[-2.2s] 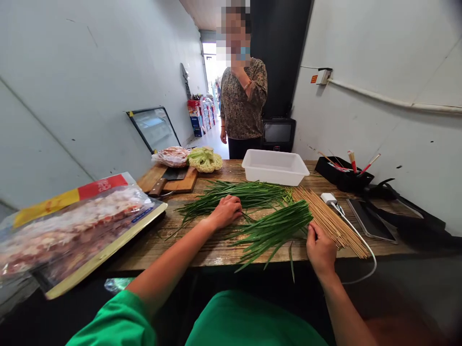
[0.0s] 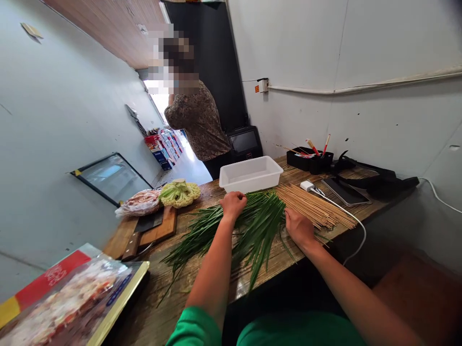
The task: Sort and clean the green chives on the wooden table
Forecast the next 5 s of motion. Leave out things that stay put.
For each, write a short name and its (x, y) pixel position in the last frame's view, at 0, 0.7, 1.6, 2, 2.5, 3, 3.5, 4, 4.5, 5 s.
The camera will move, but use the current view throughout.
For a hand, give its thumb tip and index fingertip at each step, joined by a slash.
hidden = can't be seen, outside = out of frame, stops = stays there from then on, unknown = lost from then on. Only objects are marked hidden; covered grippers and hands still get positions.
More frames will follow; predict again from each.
left hand: (244, 198)/(246, 198) (247, 208)/(246, 207) (260, 199)/(263, 196) (260, 198)/(263, 195) (264, 201)/(267, 197) (248, 203)/(250, 204) (251, 206)/(251, 207) (250, 204)/(251, 206) (256, 198)/(259, 199) (260, 198)/(262, 196)

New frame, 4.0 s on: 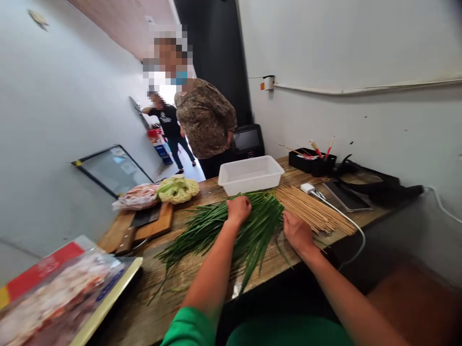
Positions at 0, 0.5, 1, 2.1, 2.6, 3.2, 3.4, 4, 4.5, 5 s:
left hand: (247, 204)/(248, 206) (254, 198)/(256, 200) (258, 198)/(260, 196) (262, 202)/(265, 201) (243, 209)/(244, 207) (247, 202)/(249, 200) (249, 205)/(249, 204) (248, 204)/(250, 203) (258, 201)/(261, 199) (259, 198)/(261, 197)

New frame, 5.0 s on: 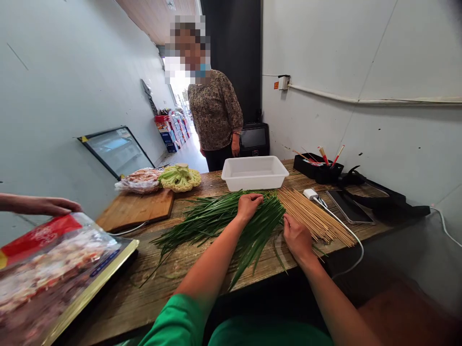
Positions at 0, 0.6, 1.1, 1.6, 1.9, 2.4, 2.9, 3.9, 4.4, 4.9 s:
left hand: (262, 197)/(264, 197) (261, 198)/(263, 194) (262, 198)/(264, 195) (265, 202)/(267, 199) (260, 199)/(265, 197) (250, 202)/(250, 201) (251, 202)/(251, 203) (260, 198)/(261, 198) stops

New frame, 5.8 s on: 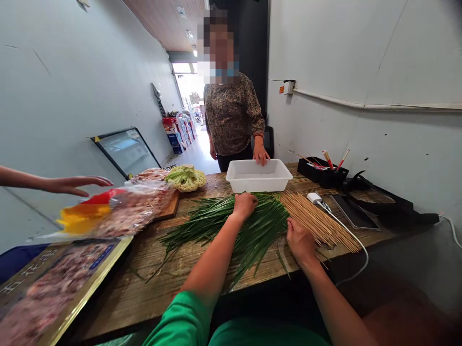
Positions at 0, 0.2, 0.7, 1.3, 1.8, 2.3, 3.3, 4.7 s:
left hand: (256, 202)/(259, 202) (257, 209)/(256, 207) (260, 198)/(263, 193) (264, 198)/(267, 200) (266, 200)/(268, 204) (266, 200)/(268, 206) (266, 200)/(267, 207) (269, 202)/(272, 202)

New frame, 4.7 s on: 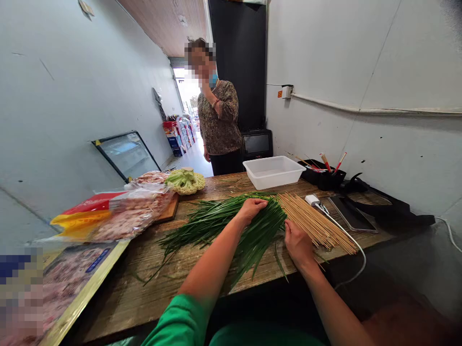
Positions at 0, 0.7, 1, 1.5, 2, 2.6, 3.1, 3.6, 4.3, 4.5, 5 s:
left hand: (267, 204)/(270, 204) (267, 203)/(269, 202) (244, 206)/(244, 206) (253, 207)/(253, 206) (256, 201)/(259, 198) (258, 203)/(259, 204) (260, 199)/(263, 198) (262, 202)/(265, 202) stops

